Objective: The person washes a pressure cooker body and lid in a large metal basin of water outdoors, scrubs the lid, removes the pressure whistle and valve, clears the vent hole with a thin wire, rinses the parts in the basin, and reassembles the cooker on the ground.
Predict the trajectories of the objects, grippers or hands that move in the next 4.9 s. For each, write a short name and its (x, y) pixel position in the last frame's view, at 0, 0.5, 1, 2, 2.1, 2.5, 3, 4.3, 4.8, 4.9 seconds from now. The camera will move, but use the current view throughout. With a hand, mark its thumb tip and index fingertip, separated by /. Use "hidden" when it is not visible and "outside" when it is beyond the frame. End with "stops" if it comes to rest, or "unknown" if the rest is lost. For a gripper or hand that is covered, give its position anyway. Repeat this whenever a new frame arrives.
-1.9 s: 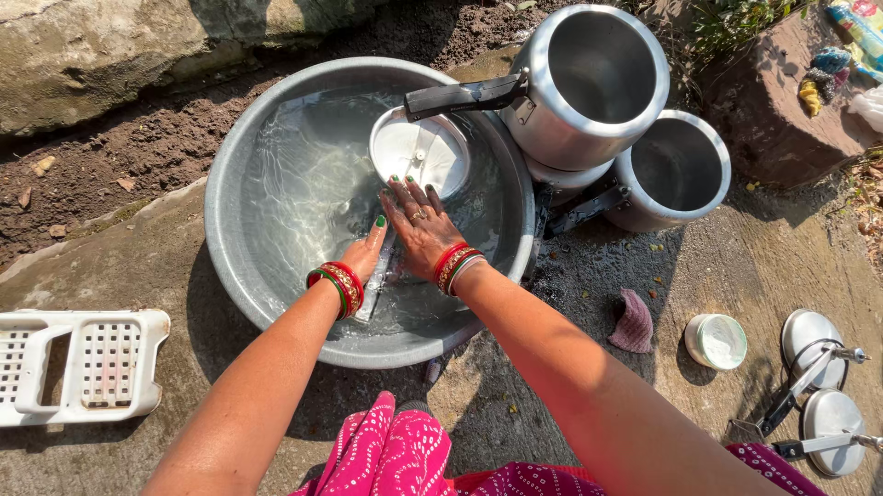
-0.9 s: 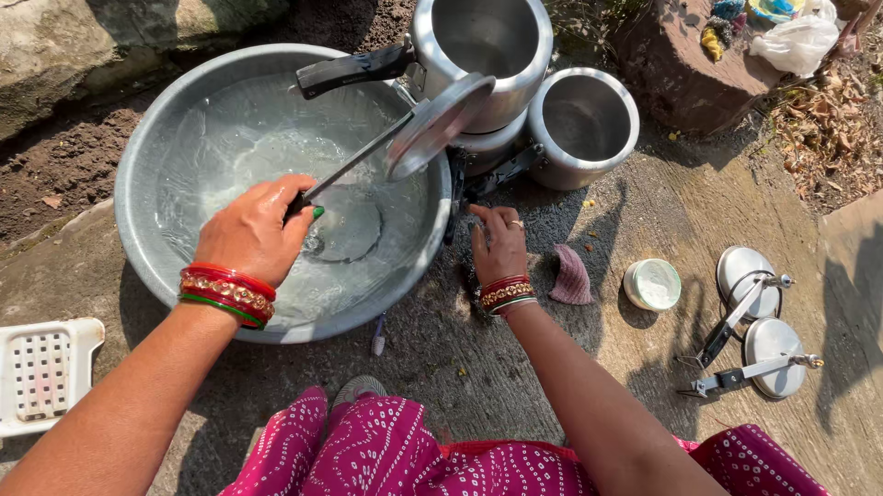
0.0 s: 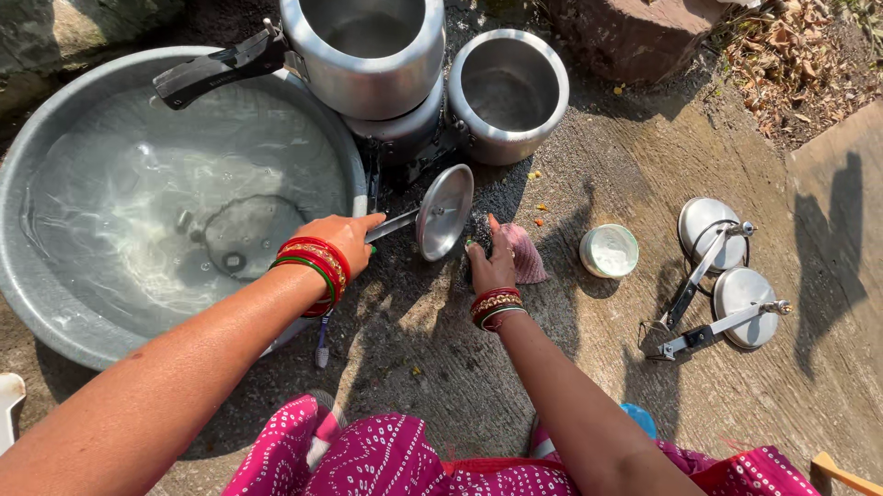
steel wool scrubber: (475, 255) (448, 218) (458, 198) (451, 247) (453, 234) (451, 215) (451, 223) (475, 212) (530, 198) (530, 198)
pink knitted scrub cloth: (524, 255) (524, 255) (524, 255) (524, 255) (524, 255) (524, 255) (524, 255) (524, 255) (511, 244) (502, 251)
right hand: (474, 247)/(494, 216) (456, 246)/(455, 214) (476, 211)/(459, 190) (452, 258)/(448, 243) (459, 243)/(455, 232) (453, 225)/(460, 210) (457, 229)/(460, 218) (476, 218)/(481, 210) (506, 273)/(509, 239) (515, 228)/(508, 215)

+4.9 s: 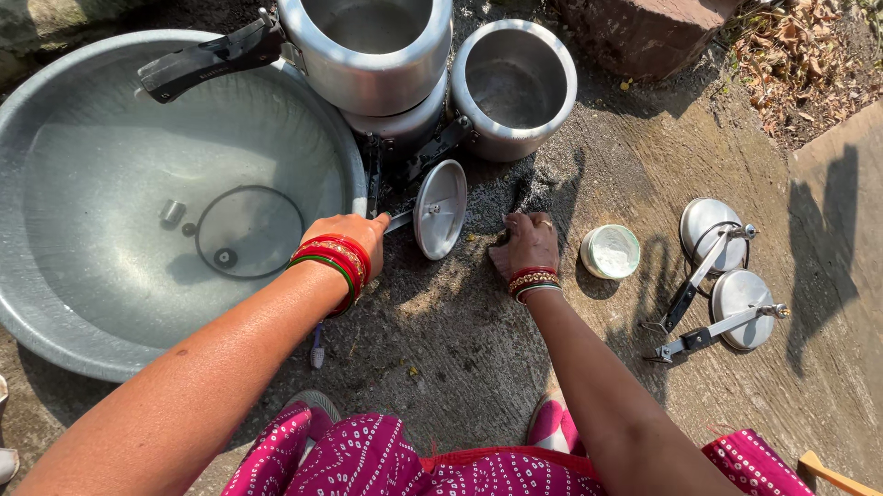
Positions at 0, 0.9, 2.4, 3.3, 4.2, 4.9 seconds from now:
pressure cooker lid with black handle: (440, 209) (443, 213) (443, 212) (446, 207) (475, 123) (481, 87)
pink knitted scrub cloth: (502, 254) (617, 179) (481, 205) (443, 222) (452, 212) (589, 156)
left hand: (359, 249)/(384, 219) (361, 248)/(386, 220) (366, 245)/(389, 219) (365, 249)/(387, 220) (359, 232)/(372, 188) (374, 230)/(373, 174)
right hand: (515, 229)/(509, 215) (641, 151)/(641, 140) (503, 189)/(496, 181) (433, 232)/(423, 212) (451, 191)/(430, 152) (557, 67)/(559, 40)

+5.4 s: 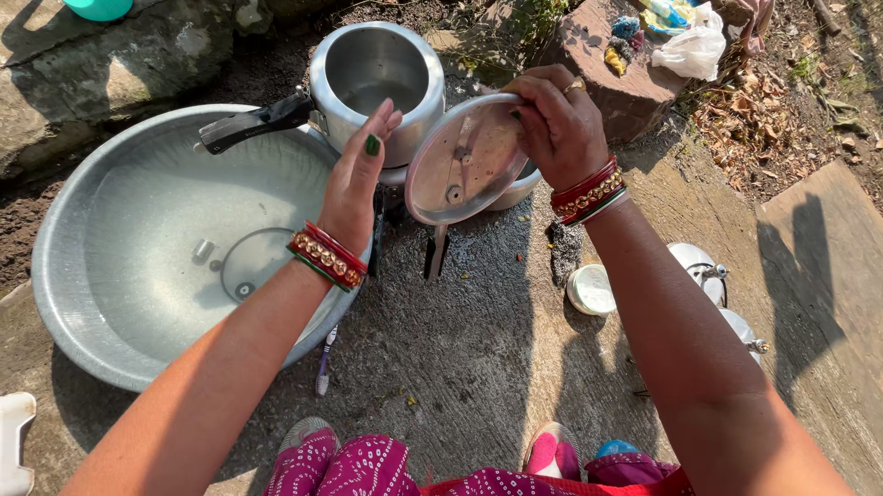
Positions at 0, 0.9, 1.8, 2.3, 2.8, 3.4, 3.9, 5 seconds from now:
pressure cooker lid with black handle: (466, 158) (445, 162) (436, 180) (436, 185) (430, 183) (426, 187) (428, 187) (445, 195)
pink knitted scrub cloth: (524, 127) hidden (439, 187) (439, 206) (427, 203) (427, 201) (455, 167) (512, 240)
left hand: (368, 147)/(382, 108) (424, 146)/(435, 131) (429, 153)/(439, 133) (426, 153)/(437, 133) (424, 145)/(437, 130) (422, 147)/(434, 131) (420, 148)/(430, 131) (452, 179)/(437, 138)
right hand: (521, 106)/(515, 87) (411, 197)/(408, 177) (439, 168)/(443, 145) (454, 174)/(453, 152) (438, 170)/(440, 142) (446, 165)/(447, 140) (460, 181)/(446, 174) (520, 210)/(523, 193)

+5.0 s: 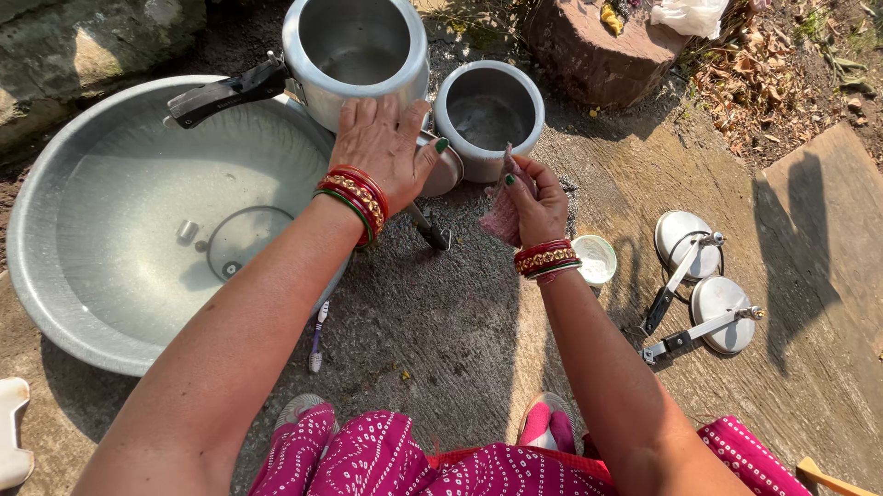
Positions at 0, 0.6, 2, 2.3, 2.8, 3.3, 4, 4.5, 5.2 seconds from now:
pressure cooker lid with black handle: (430, 165) (417, 163) (192, 178) (189, 187) (193, 189) (191, 195) (185, 174) stops
pink knitted scrub cloth: (502, 211) (456, 217) (491, 242) stops
left hand: (436, 148)/(420, 104) (431, 136)/(421, 117) (233, 272)/(175, 224) (235, 281)/(200, 242) (263, 235)/(252, 236) (299, 231)/(302, 230) (454, 260)/(450, 225) (421, 267)/(402, 213) (419, 267)/(407, 240)
right hand: (509, 179)/(511, 161) (447, 185)/(438, 174) (273, 245)/(291, 227) (287, 279)/(301, 249) (308, 244)/(315, 244) (320, 244)/(308, 216) (529, 117)/(527, 116) (542, 85)/(541, 88) (518, 60)/(501, 41)

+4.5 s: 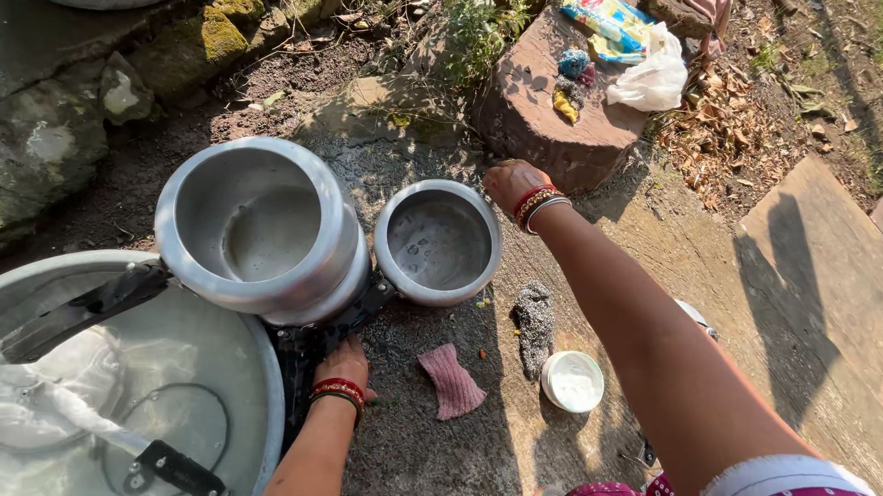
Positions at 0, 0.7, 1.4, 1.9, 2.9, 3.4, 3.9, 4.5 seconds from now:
thin wire-like twig: hidden hidden (478, 119) (492, 155) (544, 193) (691, 246) (735, 277) (539, 217)
left hand: (374, 399)/(348, 334) (372, 397)/(358, 362) (372, 402)/(355, 360) (381, 398)/(357, 340) (490, 161)/(485, 193) (569, 143)/(566, 167) (300, 30)/(275, 23) (485, 256)/(496, 222)
right hand: (490, 184)/(490, 185) (465, 143)/(445, 122) (495, 143)/(498, 148) (518, 177)/(510, 188) (656, 152)/(638, 189) (705, 256)/(737, 298) (750, 286)/(723, 293) (562, 240)/(549, 232)

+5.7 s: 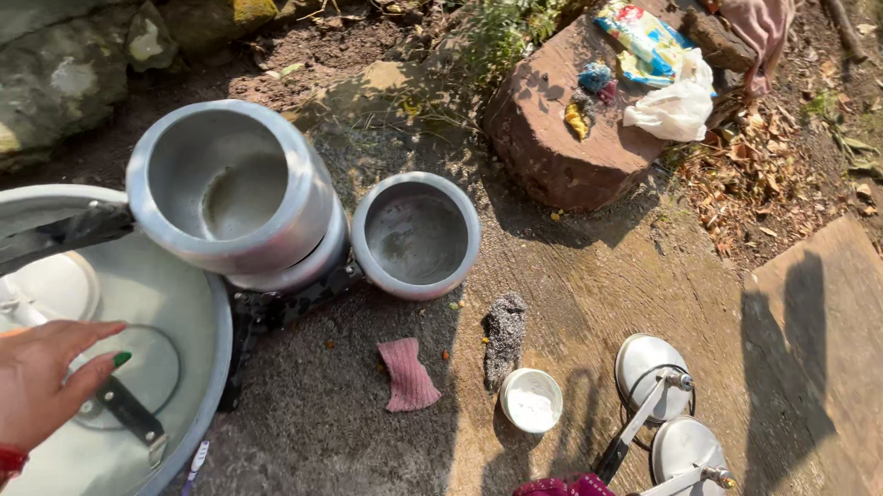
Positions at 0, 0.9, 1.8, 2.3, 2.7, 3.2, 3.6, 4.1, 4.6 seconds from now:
pressure cooker lid with black handle: (41, 296) (112, 280) outside (38, 313) (57, 316) (53, 319) (61, 327) (93, 335) (104, 332)
thin wire-like twig: hidden (140, 354) (106, 297) (78, 380) (104, 375) (119, 367) (105, 368) (132, 371) (139, 368)
left hand: (117, 354)/(124, 318) (143, 310)/(99, 325) outside (64, 414)/(107, 379) (71, 423)/(121, 358) (65, 429)/(119, 364) (68, 436)/(128, 358) (82, 436)/(148, 361) (94, 434)/(157, 359)
right hand: (845, 233)/(844, 215) (165, 356)/(161, 349) (72, 306)/(71, 279) (83, 376)/(65, 350) (102, 368)/(91, 341) (113, 361)/(102, 335) (104, 367)/(95, 343) (110, 360)/(98, 344) (116, 353)/(104, 349)

